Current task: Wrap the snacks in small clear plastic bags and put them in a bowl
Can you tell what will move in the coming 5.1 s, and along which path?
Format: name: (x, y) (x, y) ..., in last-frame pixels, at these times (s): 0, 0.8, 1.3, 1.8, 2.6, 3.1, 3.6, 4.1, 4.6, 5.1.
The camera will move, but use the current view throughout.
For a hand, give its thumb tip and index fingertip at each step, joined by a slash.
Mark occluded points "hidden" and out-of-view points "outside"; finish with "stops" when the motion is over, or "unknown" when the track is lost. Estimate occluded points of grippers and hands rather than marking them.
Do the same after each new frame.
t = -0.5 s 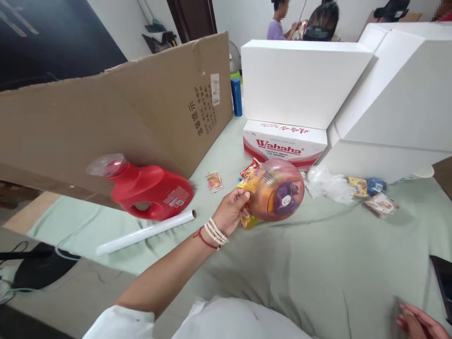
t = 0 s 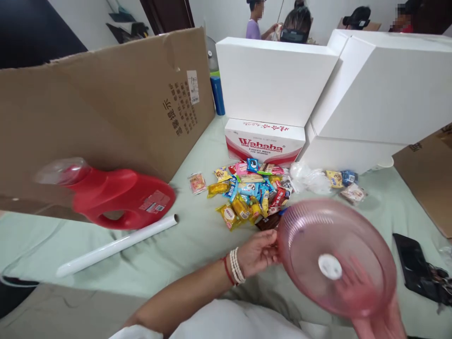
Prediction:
pink translucent bowl: (337, 257) (357, 233) stops
small clear plastic bag: hidden hidden (304, 177) (283, 243) (274, 250) (252, 236) (260, 239) (261, 237) (273, 249) (275, 256)
left hand: (279, 235)/(278, 240) (264, 221)/(275, 220) (250, 262)/(261, 264) (269, 255)/(270, 253) (276, 253)/(273, 258) (243, 234)/(239, 236) (252, 248)/(253, 247) (243, 234)/(242, 226) (243, 237)/(240, 233) (269, 246)/(263, 250)
right hand: (370, 297)/(351, 264) (348, 263)/(341, 254) (299, 188)/(298, 187) (290, 247)/(292, 252) (278, 256)/(276, 254) (288, 250)/(288, 255) (267, 247)/(269, 249) (270, 247)/(270, 250) (295, 258)/(297, 255) (294, 264)/(296, 265)

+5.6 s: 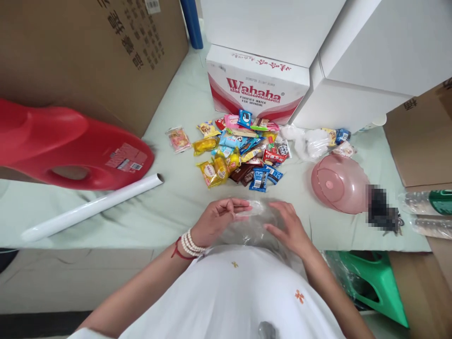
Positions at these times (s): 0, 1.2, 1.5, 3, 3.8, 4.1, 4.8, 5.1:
small clear plastic bag: (256, 221) (254, 236) (261, 236) (260, 221) (256, 223) (255, 226) (258, 231) (259, 224)
dark blue snack packets: (265, 177) (265, 177) (265, 177) (265, 177) (265, 178) (270, 171) (277, 200) (296, 197)
left hand: (241, 214)/(230, 220) (243, 210)/(243, 212) (248, 216)/(251, 209) (235, 186)/(233, 191) (241, 231)/(246, 211) (242, 229)/(247, 210) (240, 214)/(246, 199) (231, 219)/(232, 201)
right hand: (267, 223)/(268, 207) (283, 227)/(281, 227) (276, 215)/(274, 217) (294, 212)/(293, 216) (268, 187)/(263, 178) (270, 177)/(275, 165) (270, 209)/(274, 200) (286, 201)/(291, 197)

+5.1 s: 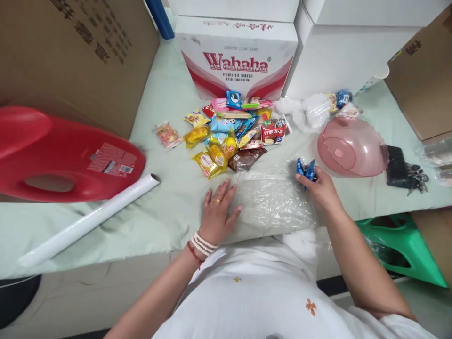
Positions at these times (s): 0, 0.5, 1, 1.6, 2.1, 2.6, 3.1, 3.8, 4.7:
small clear plastic bag: (272, 199) (272, 199) (274, 191) (277, 185) (273, 184) (277, 186) (284, 188) (289, 189) (269, 189)
dark blue snack packets: (306, 170) (266, 191) (270, 191) (268, 190) (268, 186) (269, 186) (275, 189) (282, 189) (273, 187)
left hand: (240, 207)/(237, 188) (241, 226)/(247, 219) (238, 213)/(243, 215) (244, 193)/(247, 197) (246, 180)/(248, 183) (262, 195)/(269, 188) (266, 189)/(270, 185) (280, 185)/(280, 186) (264, 182)/(256, 185)
right hand: (296, 176)/(301, 172) (276, 203)/(266, 180) (301, 221)/(294, 219) (278, 189)/(271, 182) (275, 186)/(273, 187) (273, 181)/(270, 184) (283, 167)/(283, 157) (294, 170)/(290, 171) (278, 200)/(267, 197)

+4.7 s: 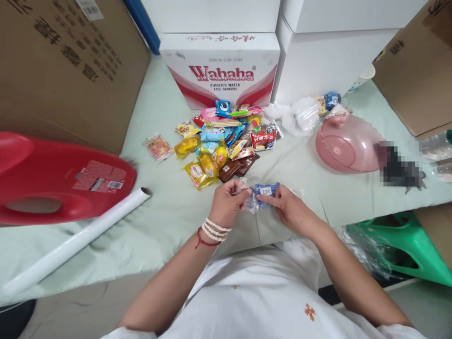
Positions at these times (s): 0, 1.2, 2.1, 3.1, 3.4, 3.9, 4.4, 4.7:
small clear plastic bag: (260, 196) (265, 178) (281, 181) (333, 150) stops
dark blue snack packets: (266, 193) (264, 175) (281, 180) (333, 150) stops
wrapped pink-and-white snack: (338, 113) (338, 113) (338, 113) (330, 109) (336, 105) (332, 124) (324, 125) (324, 125)
left hand: (254, 190)/(247, 193) (261, 184)/(258, 176) (281, 203)/(276, 176) (271, 200)/(280, 200) (272, 200)/(280, 202) (273, 201)/(280, 205) stops
right hand: (271, 206)/(260, 204) (274, 186)/(268, 185) (283, 186)/(289, 170) (336, 112)/(339, 110) (341, 110)/(341, 103) (340, 128)/(344, 127) (347, 88)/(345, 102) (323, 92)/(324, 97)

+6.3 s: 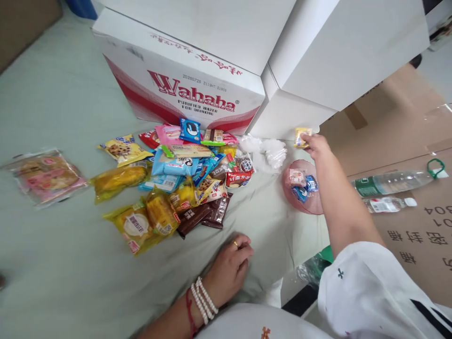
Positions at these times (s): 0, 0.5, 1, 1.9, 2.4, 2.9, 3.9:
pink translucent bowl: (302, 187) (302, 187) (307, 172) (308, 161) stops
wrapped yellow snack: (303, 137) (315, 205) (322, 188) stops
small clear plastic bag: hidden hidden (276, 153) (274, 149) (258, 203) (245, 232) (259, 218)
folded clear plastic bag: hidden hidden hidden hidden (243, 199) (256, 197) (256, 197)
left hand: (241, 261)/(255, 259) (243, 258)/(256, 259) (243, 260)/(256, 260) (243, 262)/(256, 263) (238, 234)/(244, 239) (250, 245)/(247, 244) (248, 241)/(240, 242)
right hand: (300, 137)/(302, 136) (309, 202)/(304, 194) (310, 196)/(307, 193) (279, 136)/(277, 137) (272, 207)/(271, 208) (255, 240)/(253, 238) (271, 219)/(266, 216)

